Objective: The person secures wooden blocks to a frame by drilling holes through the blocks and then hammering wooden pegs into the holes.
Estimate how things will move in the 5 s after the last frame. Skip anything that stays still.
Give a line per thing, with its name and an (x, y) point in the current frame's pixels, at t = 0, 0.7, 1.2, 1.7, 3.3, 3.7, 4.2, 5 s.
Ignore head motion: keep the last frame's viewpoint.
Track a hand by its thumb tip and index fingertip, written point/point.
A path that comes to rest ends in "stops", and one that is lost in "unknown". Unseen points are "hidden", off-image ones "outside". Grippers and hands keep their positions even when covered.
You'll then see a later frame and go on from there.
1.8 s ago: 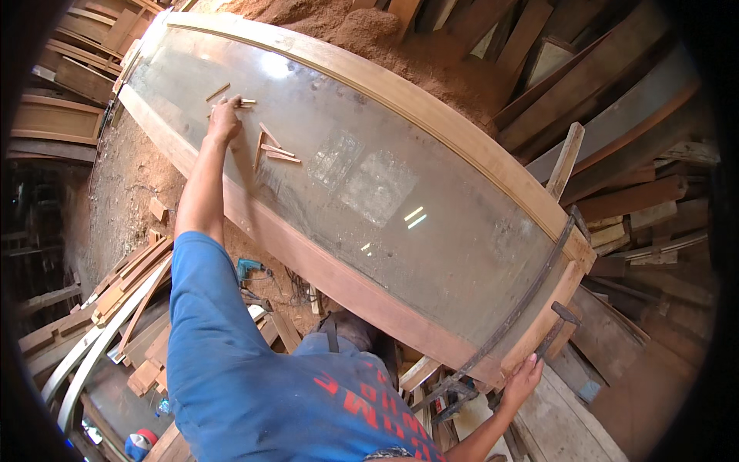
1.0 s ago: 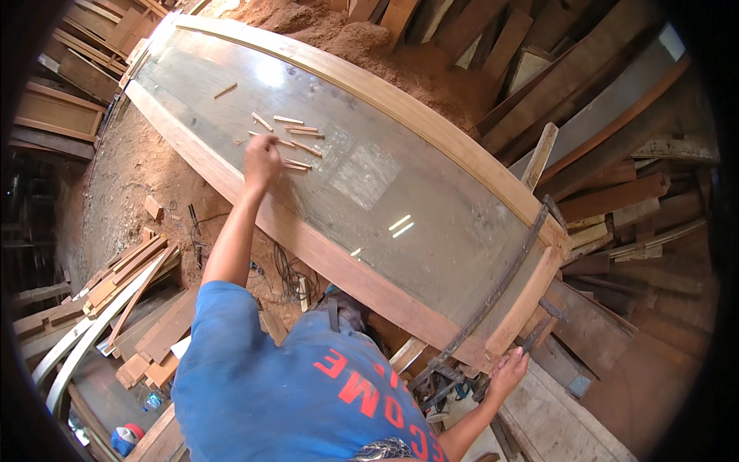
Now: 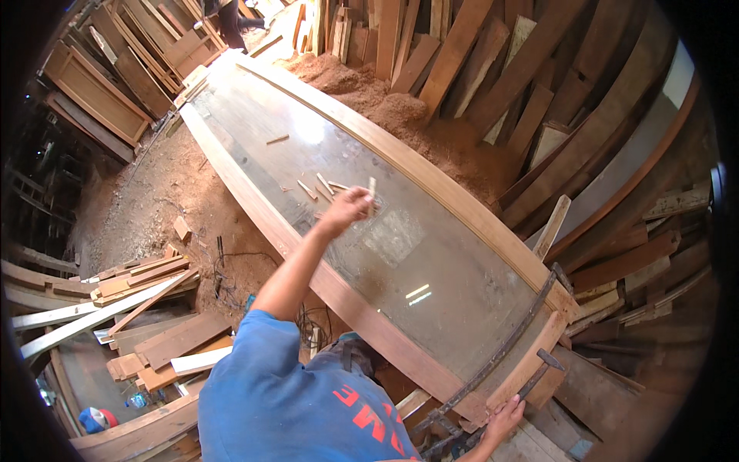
metal hammer with dark handle: (533, 379) (489, 449) outside (480, 451) (471, 435) (471, 455) (473, 431) (472, 433)
small wooden peg: (372, 189) (526, 380) (503, 406) (502, 412) hidden hidden hidden hidden
left hand: (372, 198)/(376, 196) (517, 382)/(517, 376) (492, 404)/(494, 400) (492, 406)/(496, 406) (499, 418)/(505, 408) (486, 416)/(515, 409) (487, 422)/(520, 416) (480, 420)/(494, 416)
right hand: (519, 396)/(508, 403) (476, 453)/(465, 453) outside (466, 459)/(460, 458) (457, 443)/(454, 446) (459, 449)/(453, 453) (459, 438)/(453, 445) (455, 442)/(453, 447)

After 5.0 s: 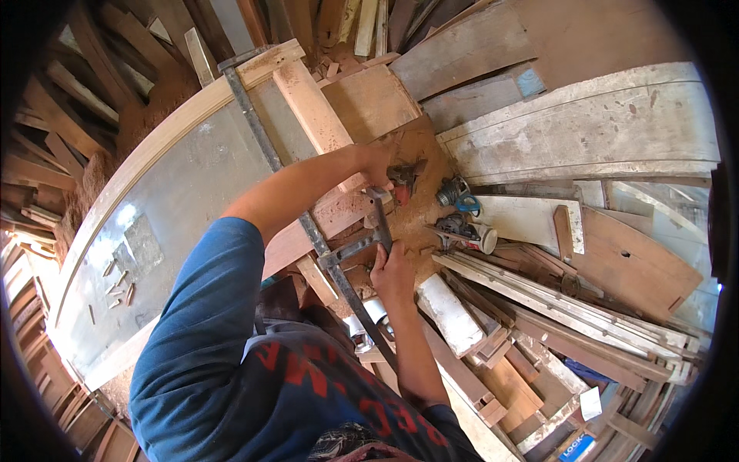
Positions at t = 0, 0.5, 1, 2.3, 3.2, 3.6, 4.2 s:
metal hammer with dark handle: (381, 222) (380, 223) (393, 217) (366, 153) (376, 128) (325, 65) (286, 59)
small wooden peg: hidden hidden hidden (147, 132) (261, 60) (268, 56) hidden
left hand: (388, 193)/(398, 171) (383, 190)/(396, 165) (393, 189)/(398, 168) (152, 124)/(155, 121) (269, 57)/(271, 56) stops
right hand: (382, 248)/(394, 249) (376, 245)/(390, 248) (388, 244)/(402, 241) (364, 178)/(369, 194) (370, 153)/(370, 170) (325, 90)/(331, 99) (294, 73)/(306, 75)

